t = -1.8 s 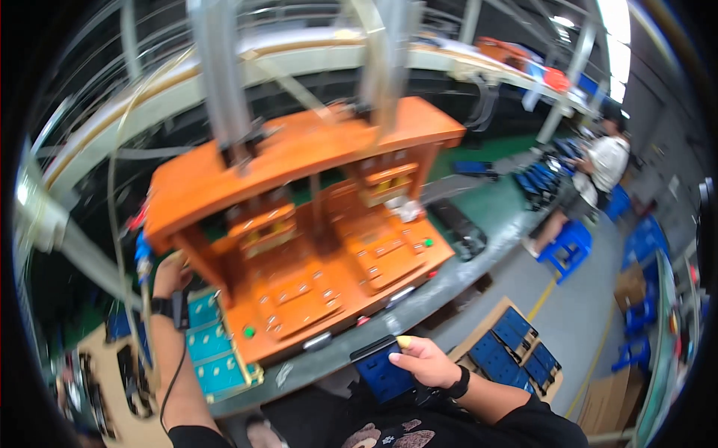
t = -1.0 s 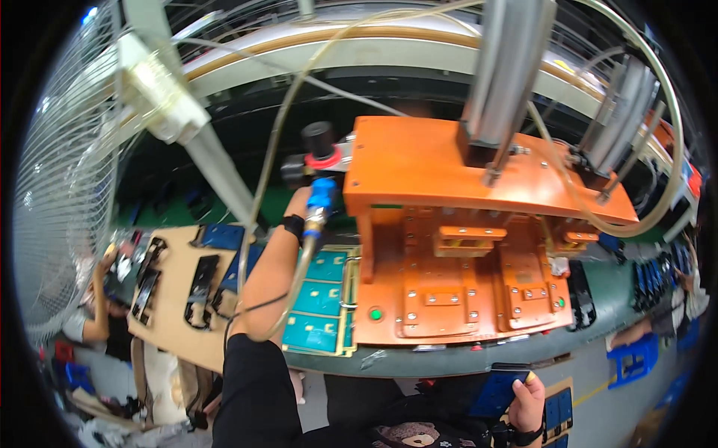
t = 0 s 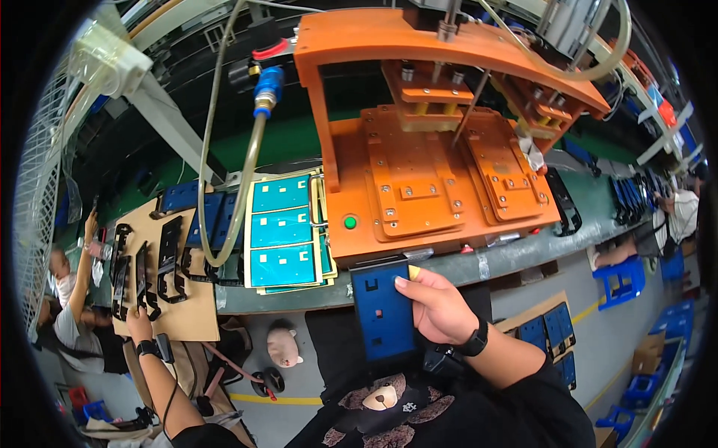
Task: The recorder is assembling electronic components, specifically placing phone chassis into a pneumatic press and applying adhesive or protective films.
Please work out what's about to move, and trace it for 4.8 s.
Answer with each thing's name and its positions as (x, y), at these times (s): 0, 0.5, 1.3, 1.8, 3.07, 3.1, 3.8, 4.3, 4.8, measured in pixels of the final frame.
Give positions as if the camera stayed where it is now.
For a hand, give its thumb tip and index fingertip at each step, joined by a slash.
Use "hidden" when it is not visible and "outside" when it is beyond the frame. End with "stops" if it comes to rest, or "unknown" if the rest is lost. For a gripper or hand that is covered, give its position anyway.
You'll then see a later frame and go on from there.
black phone chassis with blue panel: (384, 312) (377, 313) (406, 321) (401, 339) (389, 351) (388, 351) (389, 347) stops
translucent blue protective film: (384, 314) (377, 314) (406, 323) (401, 341) (391, 354) (391, 355) (393, 350) stops
left hand: (139, 309)/(137, 309) (180, 327)/(174, 316) (384, 369)/(387, 353) (359, 305)/(390, 272) (347, 344)/(367, 297) (347, 344)/(367, 297) (358, 338)/(367, 289) (358, 333)/(367, 290) (365, 329)/(369, 292)
right hand: (399, 281)/(379, 276) (403, 276)/(374, 279) (435, 297)/(413, 293) (419, 307)/(398, 304) (388, 338)/(390, 317) (388, 338)/(390, 317) (392, 329)/(393, 314) stops

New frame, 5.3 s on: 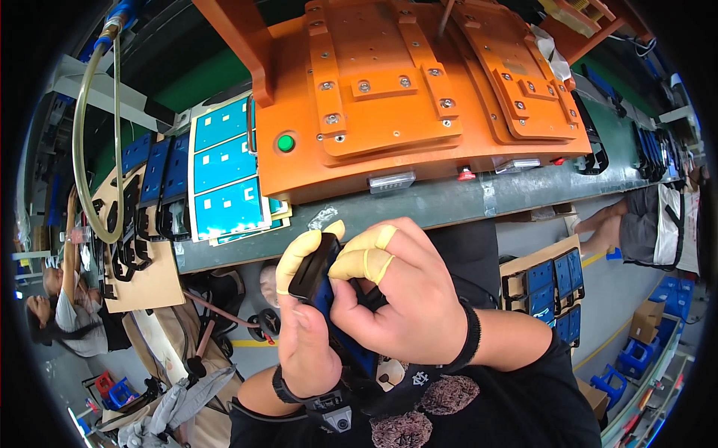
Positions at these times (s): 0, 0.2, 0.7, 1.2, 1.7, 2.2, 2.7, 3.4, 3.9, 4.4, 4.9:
black phone chassis with blue panel: (333, 311) (331, 309) (332, 312) (330, 311) (328, 306) (326, 309) (328, 293) (358, 276) (355, 294) stops
translucent blue protective film: (338, 321) (335, 320) (335, 318) (333, 315) (333, 313) (335, 313) (344, 324) (354, 294) (358, 315) (372, 329) (382, 329)
left hand: (300, 311)/(310, 234) (298, 312)/(310, 234) (269, 319)/(306, 235) (256, 329)/(310, 241) (256, 334)/(308, 242) (227, 296)/(297, 227) (236, 297)/(302, 222) (333, 305)/(331, 289) (341, 300)/(333, 297) (356, 320)/(343, 313) (366, 325)/(351, 320)
right hand: (346, 282)/(344, 269) (347, 283)/(346, 271) (351, 292)/(353, 282) (363, 314)/(366, 303) (370, 329)/(367, 315) (382, 359)/(370, 338) (377, 381)/(352, 365) (370, 325)/(365, 309) (414, 282)/(416, 261) (380, 268)/(380, 251) (376, 262)/(377, 250)

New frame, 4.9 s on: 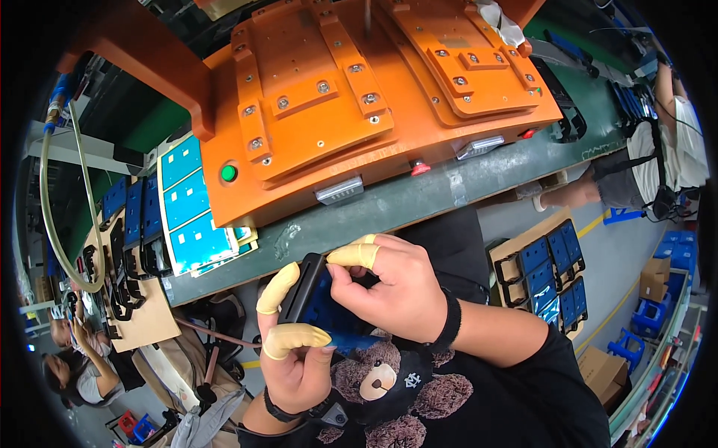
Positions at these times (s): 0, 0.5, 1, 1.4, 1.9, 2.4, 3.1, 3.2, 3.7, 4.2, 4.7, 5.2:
translucent blue protective film: (351, 340) (348, 339) (346, 337) (345, 337) (345, 336) (343, 335) (347, 334) (347, 334) (344, 332) (341, 332) (337, 327) (333, 336)
left hand: (335, 339)/(319, 336) (333, 334)/(320, 335) (329, 331)/(315, 329) (330, 332)/(313, 329) (323, 330)/(308, 325) (328, 334)/(312, 329) (327, 327)/(311, 322) (327, 328)/(312, 323) (322, 323)/(307, 319) (318, 331)/(302, 322) (310, 324)/(297, 319) (305, 318)/(292, 311)
right hand: (337, 274)/(335, 262) (337, 274)/(336, 263) (337, 270)/(336, 259) (336, 271)/(334, 260) (335, 272)/(334, 259) (331, 273)/(332, 262) (339, 268)/(337, 254) (337, 268)/(336, 255) (335, 264)/(337, 251) (336, 268)/(339, 257) (345, 267)/(344, 253) (367, 279)/(342, 260)

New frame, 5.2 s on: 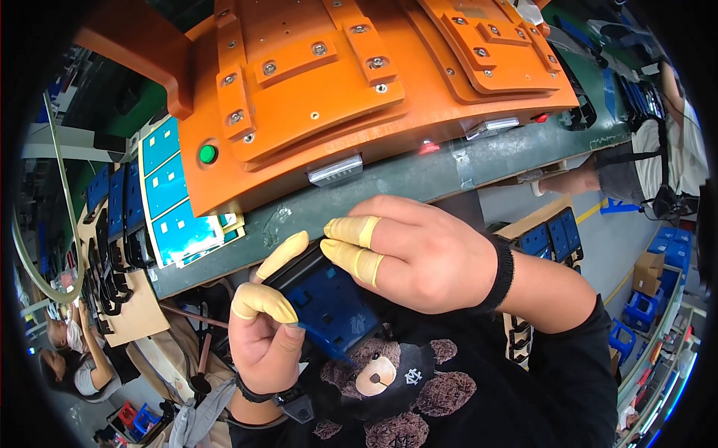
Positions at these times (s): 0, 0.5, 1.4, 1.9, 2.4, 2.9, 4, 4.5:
black phone chassis with blue panel: (324, 299) (330, 291) (337, 289) stops
translucent blue protective film: (330, 338) (337, 338) (345, 331) stops
left hand: (298, 320)/(283, 310) (294, 301)/(281, 281) (307, 292)/(295, 289) (310, 292)/(299, 287) (315, 295)/(302, 288) (316, 292)/(304, 285) (314, 292)/(300, 285) (312, 296)/(294, 290)
right hand: (366, 272)/(339, 251) (358, 254)/(344, 235) (359, 254)/(344, 236) (363, 237)/(357, 221) (367, 260)/(355, 244) (370, 252)/(351, 238) (362, 243)/(351, 230) (353, 250)/(351, 239)

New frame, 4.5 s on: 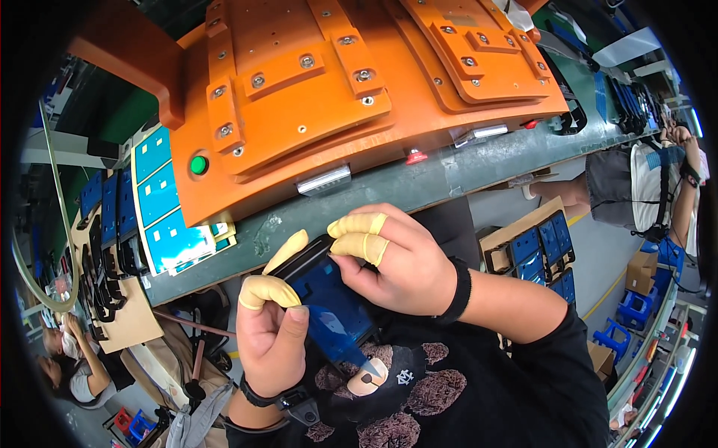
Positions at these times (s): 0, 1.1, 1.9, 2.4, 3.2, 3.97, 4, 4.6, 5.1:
black phone chassis with blue panel: (328, 297) (324, 301) (324, 293) (324, 296) (328, 302) (323, 307) (322, 307) (320, 293) (295, 292)
translucent blue protective film: (335, 335) (338, 338) (333, 320) (327, 330) (333, 311) (329, 315) (328, 315) (322, 299) (339, 345)
left hand: (302, 305)/(286, 298) (305, 310)/(292, 306) (297, 290)/(284, 282) (292, 296)/(278, 288) (303, 313)/(290, 273) (246, 294)/(301, 252) (247, 294)/(302, 252) (245, 284)/(320, 248) (207, 280)/(289, 230)
right hand: (342, 259)/(340, 248) (344, 261)/(334, 248) (343, 254)/(333, 240) (335, 264)/(331, 239) (341, 259)/(343, 245) (340, 281)/(338, 272) (337, 284)/(337, 274) (333, 380)/(329, 369) (381, 372)/(382, 366)

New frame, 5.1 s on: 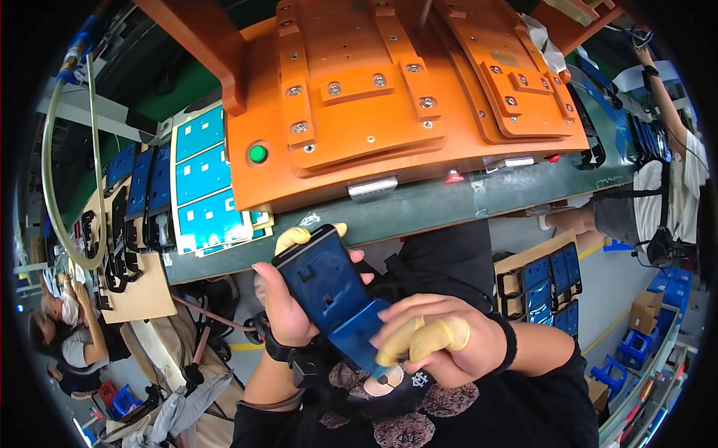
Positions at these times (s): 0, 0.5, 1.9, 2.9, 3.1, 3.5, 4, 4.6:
black phone chassis with blue panel: (326, 287) (298, 300) (309, 311) (409, 294) (418, 306) (383, 302) (373, 317) (358, 341)
translucent blue protective film: (368, 337) (376, 350) (528, 259) (465, 341) (484, 328) hidden hidden hidden
left hand: (243, 264)/(327, 229) (214, 270)/(288, 230) (214, 261)/(290, 228) (348, 200)/(447, 192) (349, 201)/(455, 195) (294, 210)/(404, 193) (282, 245)/(386, 218) (286, 293)/(365, 257)
right hand: (403, 366)/(405, 358) (409, 369)/(393, 328) (545, 265)/(539, 263) (476, 344)/(471, 345) (489, 337)/(479, 337) (489, 327)/(484, 332) (463, 296)/(476, 284) (400, 292)/(391, 289)

